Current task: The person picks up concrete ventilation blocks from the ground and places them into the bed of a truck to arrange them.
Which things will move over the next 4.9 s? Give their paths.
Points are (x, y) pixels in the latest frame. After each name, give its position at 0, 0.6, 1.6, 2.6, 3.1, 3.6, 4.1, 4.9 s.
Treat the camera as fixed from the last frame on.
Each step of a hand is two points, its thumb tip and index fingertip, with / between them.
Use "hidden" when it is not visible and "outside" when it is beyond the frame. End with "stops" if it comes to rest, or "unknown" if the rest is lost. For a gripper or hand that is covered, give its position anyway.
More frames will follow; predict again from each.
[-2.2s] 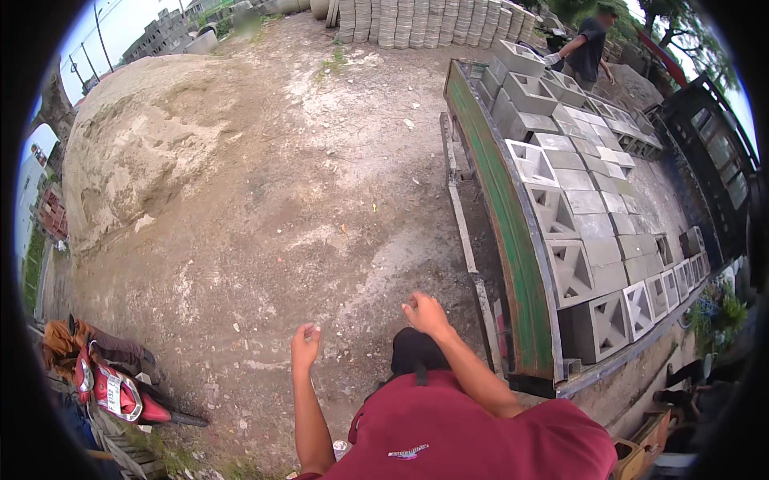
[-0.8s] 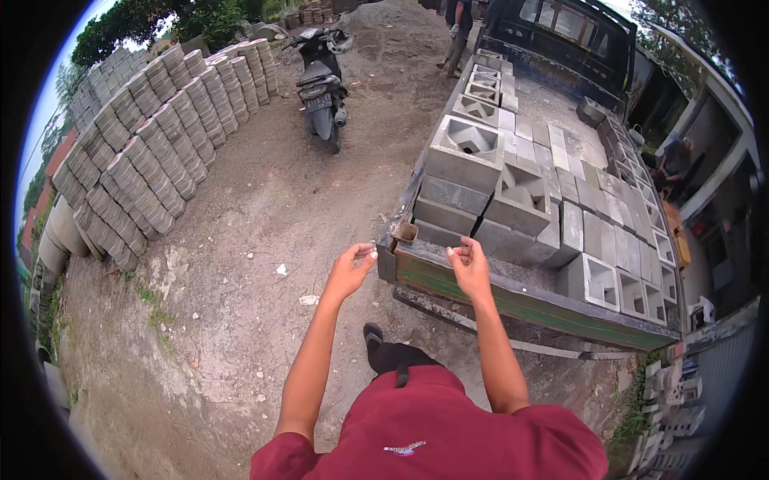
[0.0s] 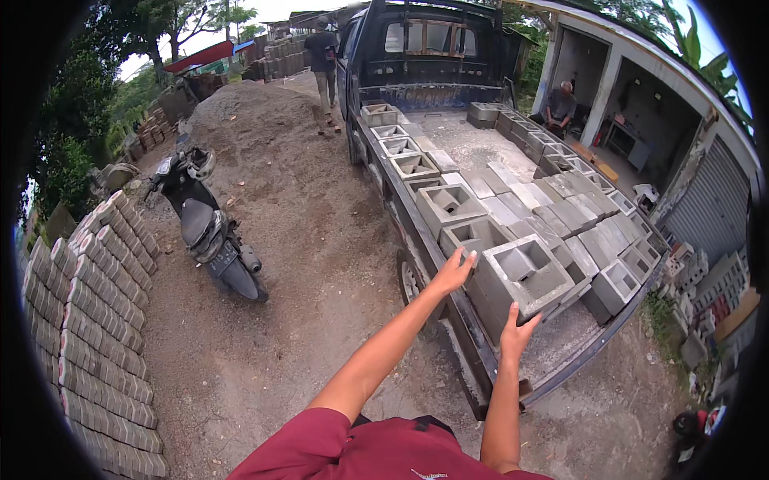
gray concrete ventilation block: (524, 277) (527, 288) (542, 265) (523, 279) (522, 280) (521, 283) (522, 282) (503, 235)
left hand: (473, 254)/(459, 249) (513, 261)/(507, 262) (521, 250)/(534, 246) (510, 266)/(522, 249) (500, 266)/(522, 248) (516, 238)/(525, 249) (518, 238)/(526, 248) (477, 198)/(481, 196)
right hand: (513, 304)/(538, 308) (544, 307)/(554, 315) (547, 297)/(561, 293) (536, 300)/(548, 299) (535, 305)/(550, 297) (564, 309)/(560, 300) (563, 308)/(561, 301) (539, 248)/(555, 242)

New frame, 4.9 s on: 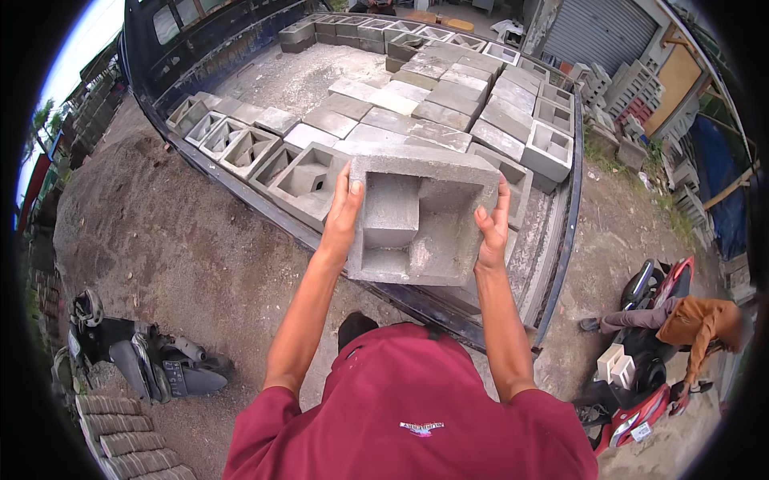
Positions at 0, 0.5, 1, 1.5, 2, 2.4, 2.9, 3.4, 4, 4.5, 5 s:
gray concrete ventilation block: (422, 218) (375, 200) (427, 228) (471, 240) (470, 238) (467, 244) (467, 243) (468, 242) (470, 243) (467, 241) (475, 220)
left hand: (353, 186)/(352, 165) (292, 238)/(298, 169) (399, 199)/(394, 174) (450, 212)/(457, 191) (435, 202)/(439, 192) (428, 207)/(440, 200) (405, 223)/(423, 212) (415, 240)/(425, 216) (417, 234)/(427, 212) (442, 215)/(443, 191) (432, 172)/(435, 157)
right hand: (483, 210)/(490, 175) (459, 243)/(453, 177) (488, 206)/(482, 195) (513, 223)/(518, 212) (520, 244)/(521, 235) (524, 260)/(512, 244) (522, 286)/(504, 269) (511, 286)/(498, 270) (512, 276)/(509, 262) (500, 252)/(511, 233) (508, 248)/(537, 216)

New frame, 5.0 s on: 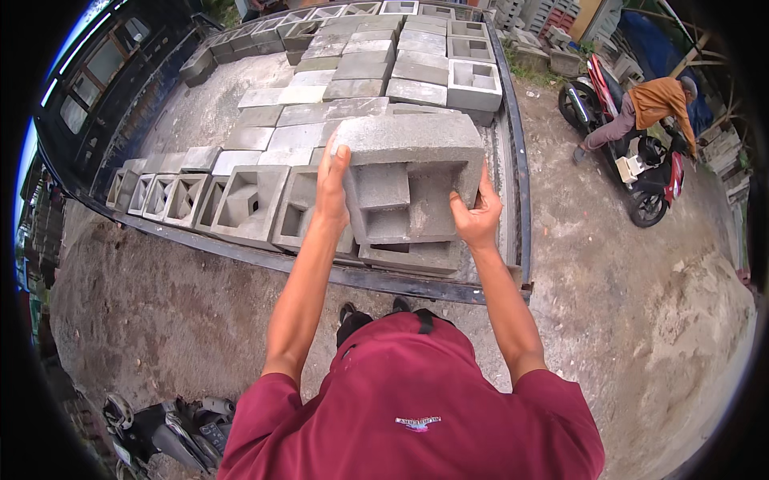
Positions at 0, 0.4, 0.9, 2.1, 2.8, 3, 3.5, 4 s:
gray concrete ventilation block: (410, 182) (411, 190) (409, 195) (352, 142) (310, 151) (315, 159) (353, 171) (417, 196)
left hand: (344, 152)/(349, 134) (347, 218)/(336, 156) (333, 234)/(356, 202) (313, 136)/(318, 142) (267, 155)/(282, 156) (280, 175)/(288, 164) (312, 196)/(319, 159) (375, 212)/(381, 173)
right hand: (456, 198)/(475, 155) (484, 238)/(490, 167) (497, 235)/(485, 190) (387, 159)/(401, 133) (341, 173)/(349, 157) (343, 183)/(359, 158) (386, 188)/(402, 168) (456, 221)/(461, 201)

